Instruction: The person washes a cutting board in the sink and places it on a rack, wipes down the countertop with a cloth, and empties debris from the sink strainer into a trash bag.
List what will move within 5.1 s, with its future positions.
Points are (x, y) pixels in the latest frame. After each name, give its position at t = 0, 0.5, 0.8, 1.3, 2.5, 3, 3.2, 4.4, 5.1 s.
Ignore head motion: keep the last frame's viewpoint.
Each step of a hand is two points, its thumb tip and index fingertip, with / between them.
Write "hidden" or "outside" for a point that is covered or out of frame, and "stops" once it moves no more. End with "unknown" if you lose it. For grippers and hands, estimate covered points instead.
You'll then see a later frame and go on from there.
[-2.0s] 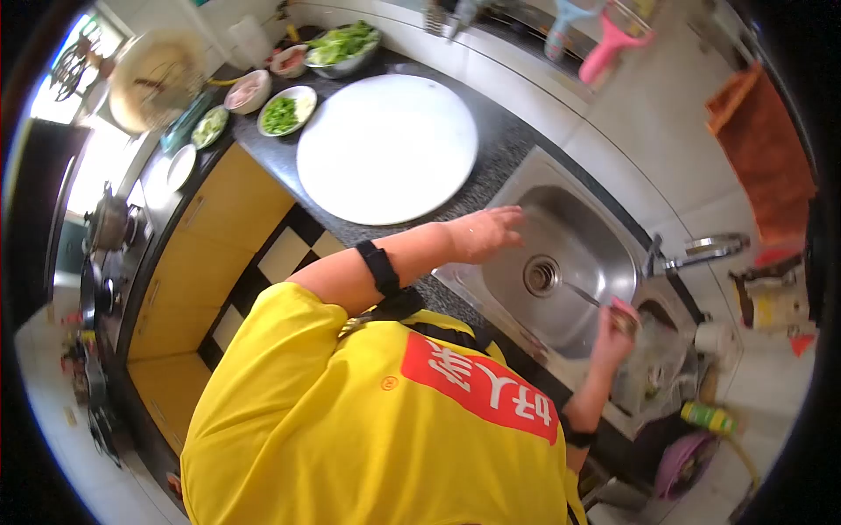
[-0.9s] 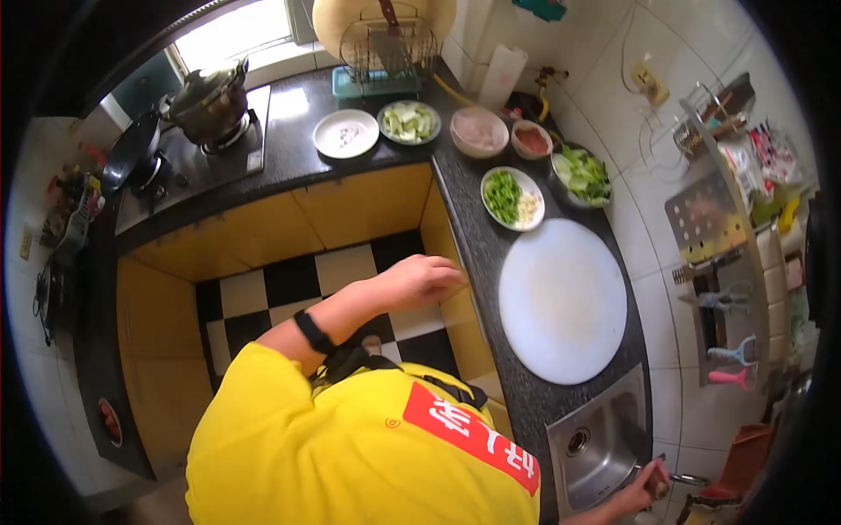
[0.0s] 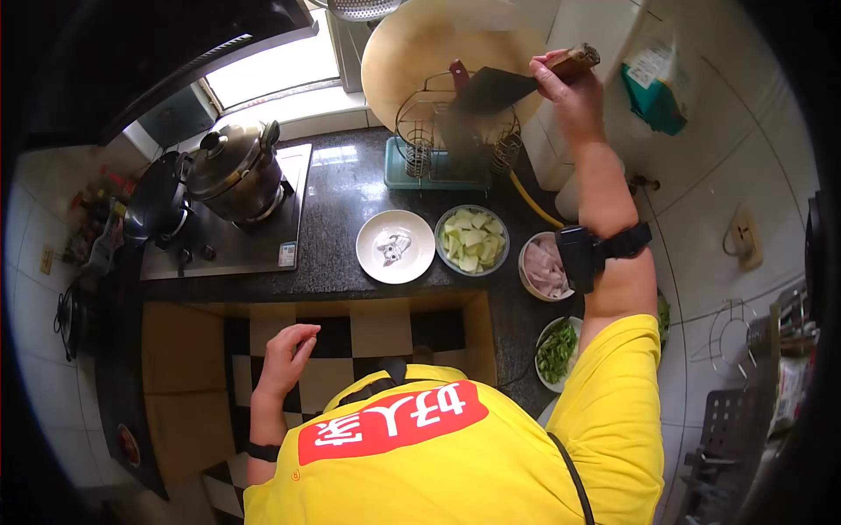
cleaver with wooden handle: (515, 85) (508, 64) (487, 86) (478, 121) (487, 132) stops
round white cutting board: (584, 444) (584, 444) (584, 444) (584, 444) (584, 444) (567, 434) (567, 436) (587, 515) outside
left hand: (313, 341)/(316, 331) (333, 312)/(335, 300) (333, 311)/(336, 300) (320, 325)/(322, 313) (513, 477)/(510, 465) (516, 478)/(510, 466) (518, 476)/(510, 467) outside outside
right hand: (537, 63)/(547, 61) (530, 37)/(535, 34) (500, 53)/(507, 46) (470, 98)/(495, 79) (618, 481)/(631, 475) (642, 431)/(651, 424) (641, 434)/(651, 428) outside outside

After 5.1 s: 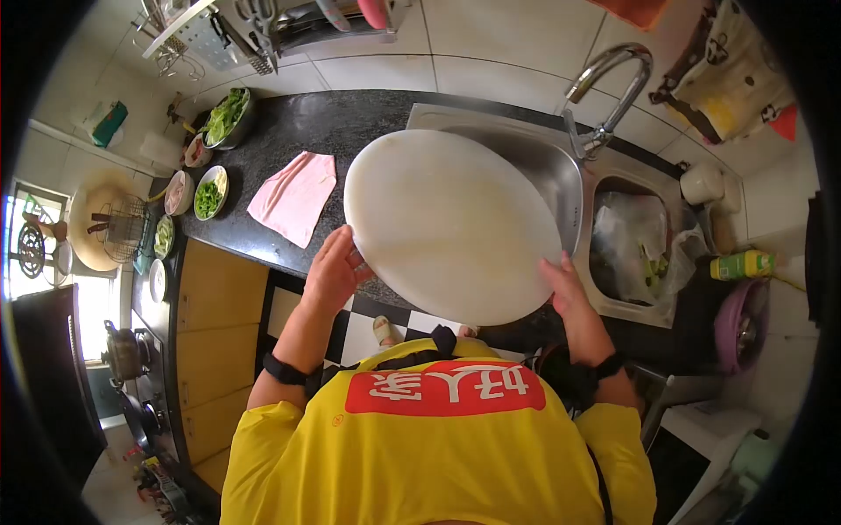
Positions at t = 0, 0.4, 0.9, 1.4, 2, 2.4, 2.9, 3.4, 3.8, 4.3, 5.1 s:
round white cutting board: (453, 227) (472, 230) (464, 195) (467, 202) (473, 199) (471, 188) (471, 179) (472, 202) (476, 211) (469, 217) (456, 225)
pink cloth: (294, 197) (294, 197) (294, 197) (294, 197) (294, 197) (294, 197) (298, 201) (304, 181) stops
left hand: (342, 227)/(366, 225) (373, 205)/(378, 207) (384, 198)/(390, 185) (394, 111)/(408, 99) (420, 106)/(430, 90) (354, 103)/(359, 92) (318, 184)/(315, 177) (384, 123)/(416, 133) (402, 128)/(413, 133) (396, 131)/(399, 142) (389, 142)/(378, 147)
right hand: (542, 259)/(552, 246) (579, 294)/(577, 277) (527, 271)/(519, 243) (511, 280)/(505, 254) (525, 265)/(524, 238) (529, 258)/(528, 231) (526, 261)/(529, 232) (522, 283)/(524, 234) (583, 125)/(589, 113) (567, 107)/(556, 110) (480, 163)/(481, 157)

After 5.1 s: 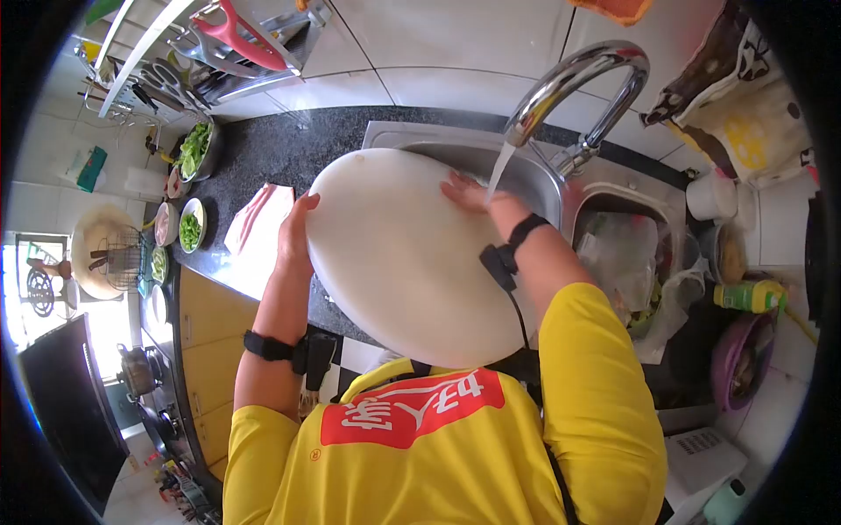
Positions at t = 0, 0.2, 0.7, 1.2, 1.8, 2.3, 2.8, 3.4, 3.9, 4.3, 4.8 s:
left hand: (313, 201)/(313, 196) (314, 197)/(319, 197) (325, 205)/(329, 195) (331, 173)/(337, 172) (313, 258)/(322, 251) (307, 223)/(323, 222) (333, 278)/(376, 275) (328, 279)/(367, 268) (330, 278)/(365, 267) (332, 289)/(362, 279) (330, 282)/(362, 273)
right hand: (440, 189)/(447, 176) (473, 162)/(467, 176) (474, 159)/(455, 172) (444, 150)/(449, 167) (450, 149)/(440, 164) (458, 152)/(448, 167) (444, 166)/(423, 182) (463, 197)/(464, 187) (372, 278)/(352, 241) (465, 176)/(467, 174) (429, 311)/(416, 276)

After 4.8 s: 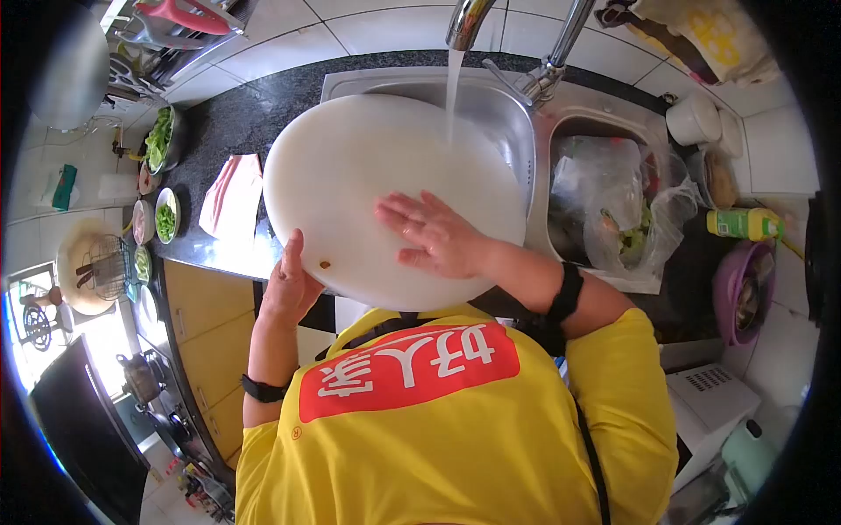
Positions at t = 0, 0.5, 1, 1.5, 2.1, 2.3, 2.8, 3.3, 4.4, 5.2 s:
left hand: (291, 226)/(326, 217) (281, 227)/(319, 226) (432, 57)/(439, 73) (488, 76)/(458, 87) (384, 80)/(375, 81) (327, 113)/(326, 122) (264, 161)/(248, 139) (263, 170)/(263, 159) (271, 166)/(257, 147) (289, 144)/(283, 125)
right hand: (400, 246)/(381, 210) (446, 163)/(454, 141) (460, 165)/(455, 149) (459, 164)/(457, 153) (417, 78)/(405, 97) (408, 142)/(424, 160) (427, 112)/(431, 125) (374, 121)/(367, 126) (474, 213)/(465, 183) (473, 78)/(471, 83)

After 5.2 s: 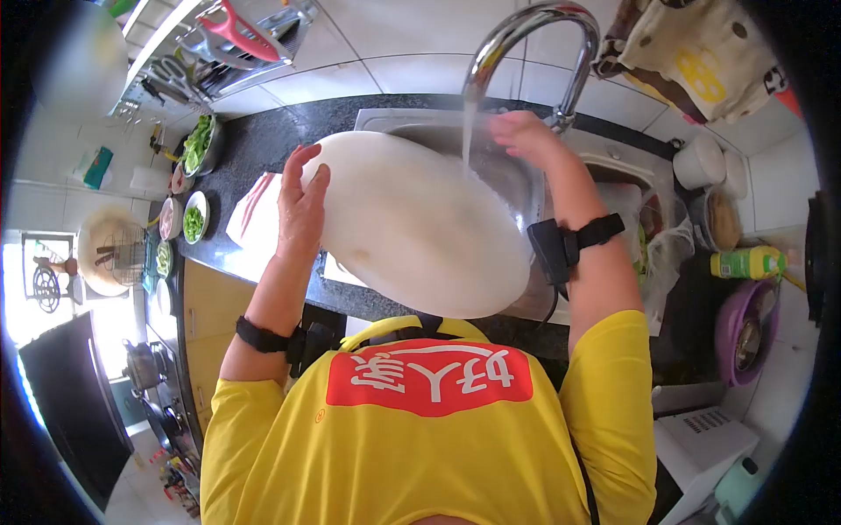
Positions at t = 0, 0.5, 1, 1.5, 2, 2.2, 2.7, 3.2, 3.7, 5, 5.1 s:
round white cutting board: (415, 223) (436, 213) (428, 184) (416, 179) (422, 183) (434, 181) (445, 176) (458, 174) stops
pink cloth: (255, 213) (255, 213) (255, 213) (266, 214) (198, 224) (208, 257) (247, 277) (259, 331) hidden hidden hidden
left hand: (324, 169)/(320, 152) (354, 110)/(345, 94) (328, 125)/(319, 109) (236, 208)/(227, 203) (183, 187)/(180, 183) (180, 189)/(175, 180) (238, 239)/(231, 227) (179, 331)/(165, 289) unknown
right hand: (490, 125)/(488, 129) (473, 134)/(468, 124) (421, 167)/(430, 126) (419, 182)/(424, 144) (414, 178)/(437, 158) (438, 145)/(471, 143) (456, 134)/(490, 124) (329, 324)/(326, 287) unknown

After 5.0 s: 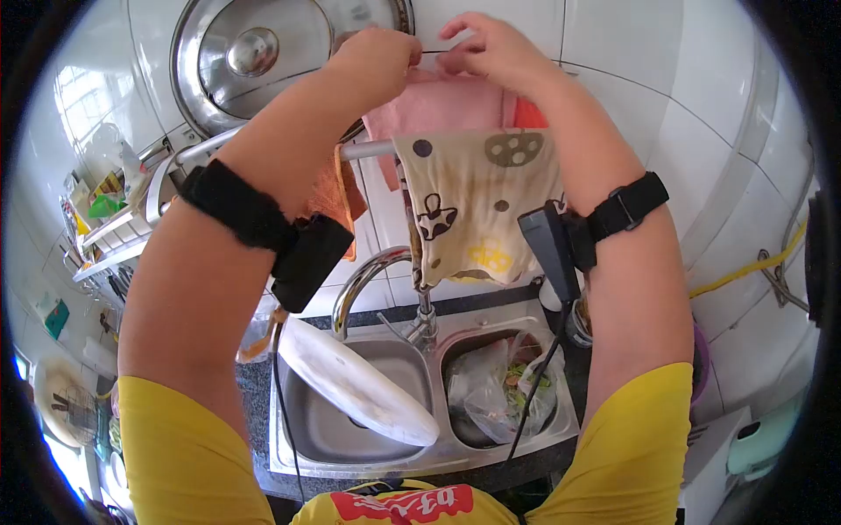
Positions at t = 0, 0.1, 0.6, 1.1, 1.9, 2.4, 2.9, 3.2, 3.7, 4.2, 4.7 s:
round white cutting board: (356, 382) (356, 382) (356, 382) (356, 382) (335, 396) (340, 393) (327, 404) (325, 421) (323, 426) (307, 426) (249, 416)
pink cloth: (440, 108) (437, 107) (408, 114) (351, 205) hidden hidden hidden hidden hidden hidden hidden
left hand: (398, 75)/(401, 61) (399, 72)/(402, 59) (336, 91)/(336, 85) (223, 174)/(221, 163) (286, 392)/(302, 409) (287, 384)/(306, 402) (292, 412)/(302, 416) (283, 439)/(291, 458) (286, 459)/(291, 470) (262, 457)/(264, 461) (202, 460)/(196, 457)
right hand: (442, 66)/(445, 48) (454, 45)/(462, 34) (495, 86)/(493, 77) (484, 165)/(481, 106) (344, 428)/(363, 420) (353, 413)/(376, 407) (333, 462)/(345, 440) (335, 459)/(335, 443) (256, 405)/(243, 381) (247, 406)/(215, 396) (210, 400)/(190, 365)

